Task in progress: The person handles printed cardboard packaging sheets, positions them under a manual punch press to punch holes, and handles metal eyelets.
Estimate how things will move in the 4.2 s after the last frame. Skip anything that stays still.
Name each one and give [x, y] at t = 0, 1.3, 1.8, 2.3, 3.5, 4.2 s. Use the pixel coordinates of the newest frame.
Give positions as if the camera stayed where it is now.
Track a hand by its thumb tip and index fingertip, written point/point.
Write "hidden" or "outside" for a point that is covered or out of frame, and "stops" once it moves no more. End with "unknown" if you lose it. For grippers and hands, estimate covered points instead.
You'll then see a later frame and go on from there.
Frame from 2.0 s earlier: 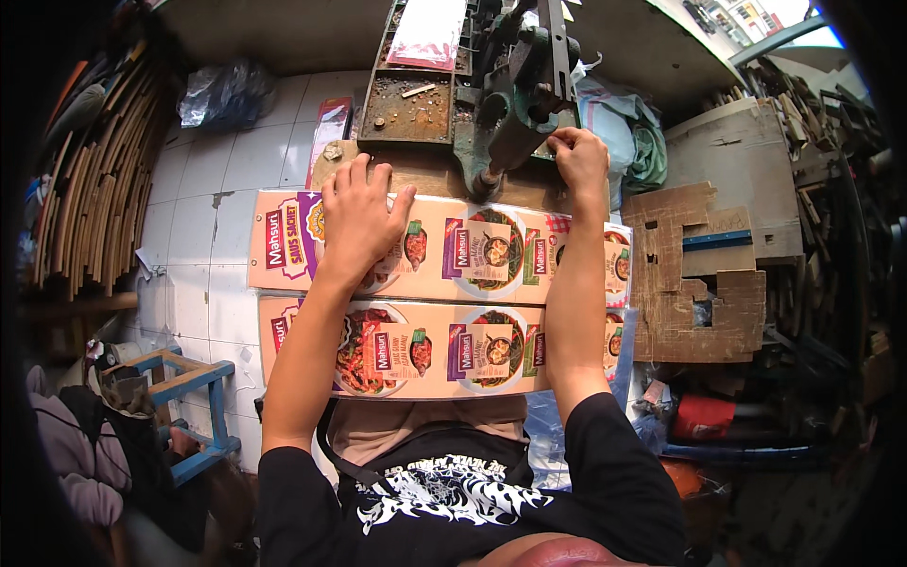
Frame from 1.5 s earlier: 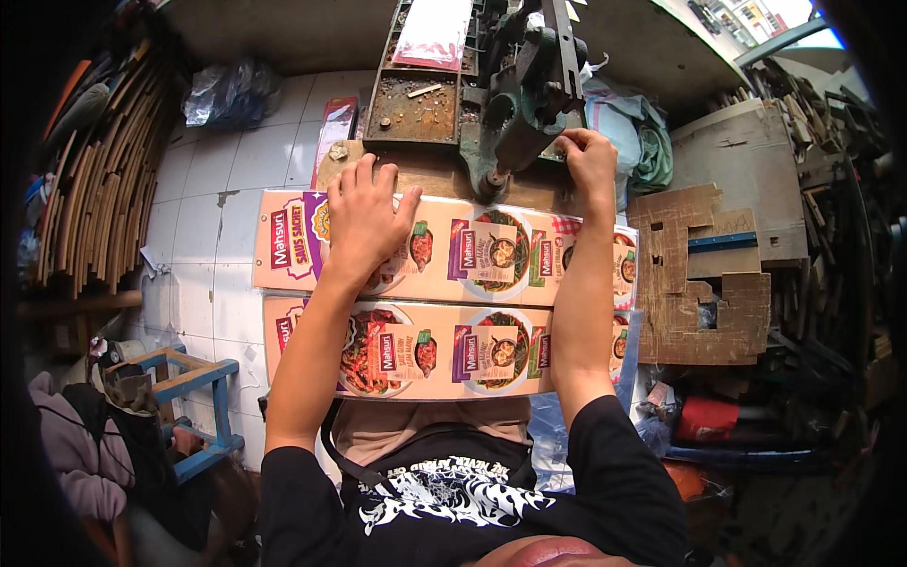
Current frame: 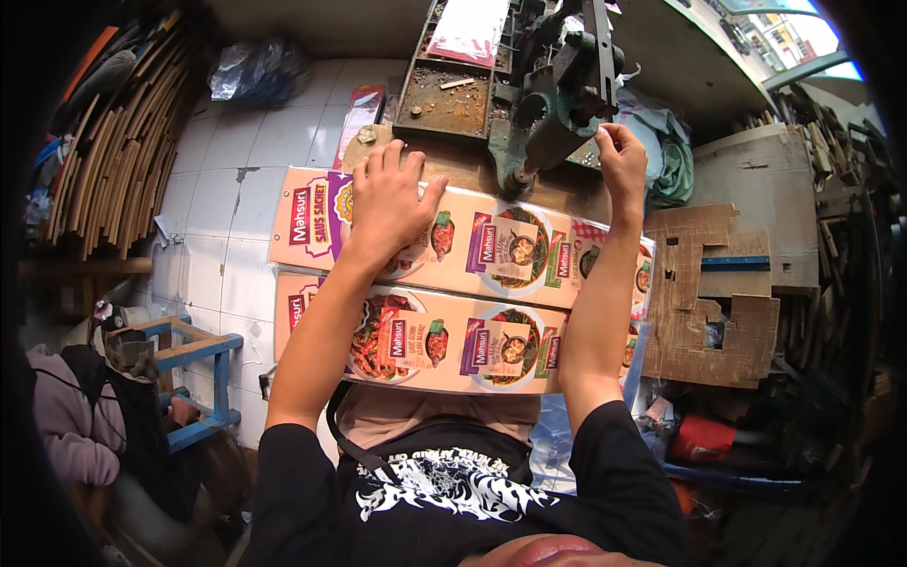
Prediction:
right hand: [596, 130]/[593, 131] [540, 169]/[532, 158] [534, 173]/[526, 163] [536, 172]/[526, 167] [546, 173]/[547, 163] [544, 173]/[542, 165]

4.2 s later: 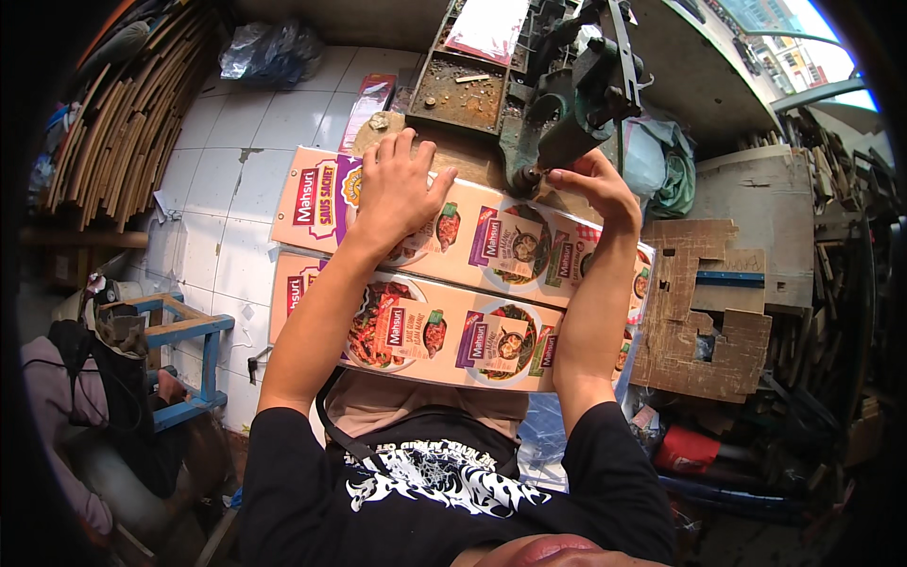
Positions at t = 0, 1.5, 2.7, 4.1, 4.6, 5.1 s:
left hand: [447, 171]/[427, 145] [445, 172]/[428, 147] [287, 258]/[268, 239] [273, 286]/[269, 281] stops
right hand: [553, 173]/[550, 165] [587, 144]/[587, 142] [634, 344]/[650, 330] [634, 353]/[631, 353] stops

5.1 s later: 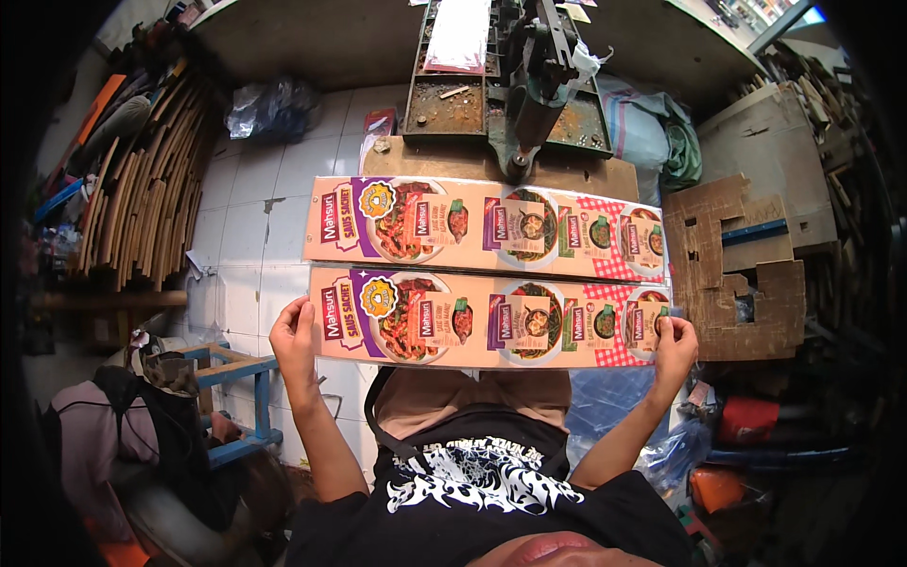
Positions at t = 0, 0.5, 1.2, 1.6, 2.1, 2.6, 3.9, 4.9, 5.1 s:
printed Mahsuri cardboard sheet: [485, 319] [492, 313] [492, 331] [511, 312] [469, 253] [466, 300] [561, 278] stops
left hand: [306, 305]/[306, 298] [313, 304]/[312, 295] [304, 326]/[300, 313] [297, 299]/[303, 286] [230, 263]/[259, 180] [304, 221]/[304, 189] [493, 213]/[505, 207] stops
right hand: [667, 317]/[668, 321] [679, 309]/[680, 313] [693, 317]/[688, 317] [709, 316]/[705, 312] [739, 372]/[721, 366] [680, 404]/[652, 354] [604, 305]/[616, 267] stops

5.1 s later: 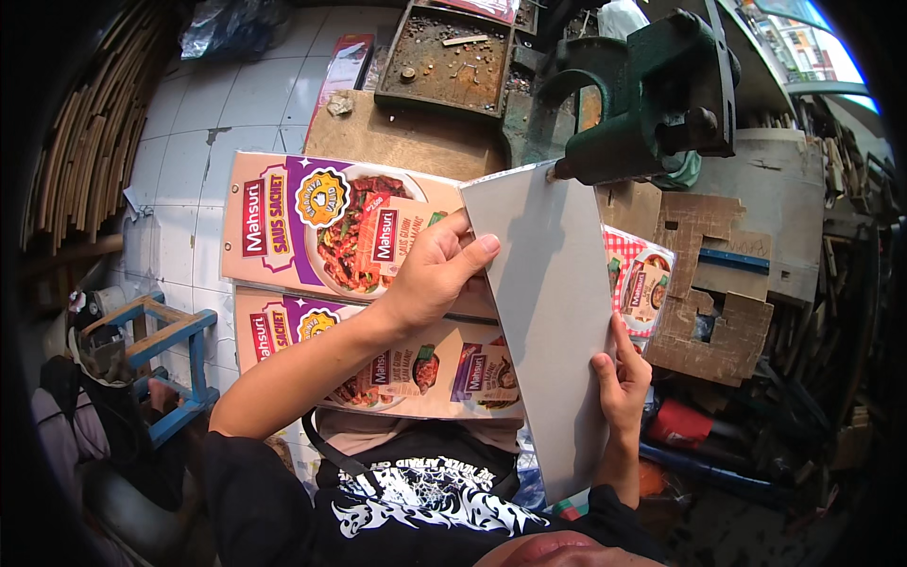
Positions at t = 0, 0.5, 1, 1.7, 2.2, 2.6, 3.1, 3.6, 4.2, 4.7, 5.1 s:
printed Mahsuri cardboard sheet: [556, 323] [553, 324] [556, 323] [549, 351] [460, 376] [456, 376] [458, 385] [454, 381] [552, 344] [568, 337] [575, 324]
left hand: [495, 240]/[506, 221] [483, 227]/[506, 224] [489, 224]/[513, 224] [485, 235]/[507, 240] [436, 229]/[465, 244] [404, 222]/[463, 248] [385, 220]/[456, 247] [416, 235]/[454, 246] [495, 244]/[511, 243] [525, 238]/[532, 228] [531, 236]/[541, 216]
right hand: [595, 352]/[616, 314] [597, 351]/[618, 313] [599, 350]/[616, 311] [630, 368]/[608, 364] [612, 132]/[616, 130] [608, 129]/[611, 127] [559, 183]/[560, 171] [539, 170]/[541, 161] [595, 380]/[624, 306] [602, 331]/[624, 290] [609, 319]/[628, 280]

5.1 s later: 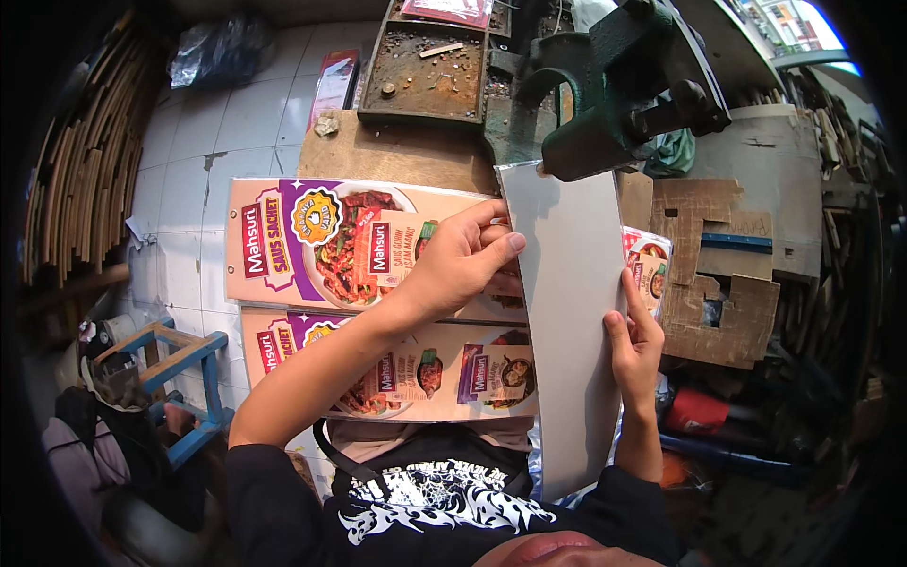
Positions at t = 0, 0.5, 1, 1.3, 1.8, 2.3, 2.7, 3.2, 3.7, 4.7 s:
printed Mahsuri cardboard sheet: [574, 319] [575, 313] [574, 314] [573, 317] [573, 326] [552, 358] [477, 416] [518, 401] [463, 391] [426, 276]
left hand: [521, 236]/[531, 215] [524, 237]/[533, 216] [522, 241]/[529, 216] [522, 241]/[530, 216] [522, 234]/[529, 213] [529, 244]/[546, 249] [448, 327]/[483, 338] [331, 309]/[437, 286] [376, 393]/[395, 368] [257, 335]/[225, 305]
right hand: [609, 312]/[625, 272] [612, 311]/[626, 270] [609, 313]/[626, 273] [610, 312]/[625, 273] [612, 314]/[632, 270] [595, 479]/[578, 411] [529, 422]/[536, 388] [575, 416]/[580, 398] [561, 406]/[570, 380] [567, 365]/[591, 336]

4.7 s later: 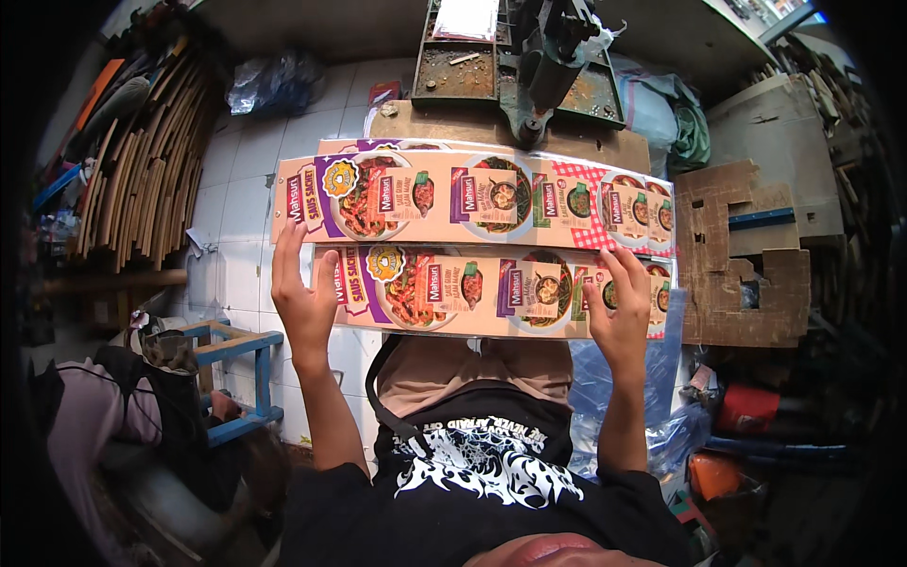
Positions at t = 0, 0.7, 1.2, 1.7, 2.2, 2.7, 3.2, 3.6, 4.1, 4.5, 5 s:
small metal eyelet: hidden hidden hidden hidden hidden [615, 107] [542, 149] [523, 157] [516, 161] stops
left hand: [328, 253]/[305, 225] [468, 138]/[466, 121] [466, 104]/[465, 97] [470, 107]/[467, 99] [470, 109]/[468, 103] [475, 106]/[473, 100] [508, 129]/[508, 116] [516, 169]/[518, 151] [511, 168]/[516, 155] [509, 169]/[515, 155] [504, 162]/[505, 155]
right hand: [592, 285]/[607, 253] [590, 188]/[587, 175] [611, 105]/[614, 102] [601, 111]/[600, 106] [600, 107]/[598, 105] [623, 102]/[619, 97] [549, 146]/[548, 145] [529, 157]/[525, 150] [523, 162]/[521, 154] [523, 160]/[526, 150] [515, 162]/[512, 159]

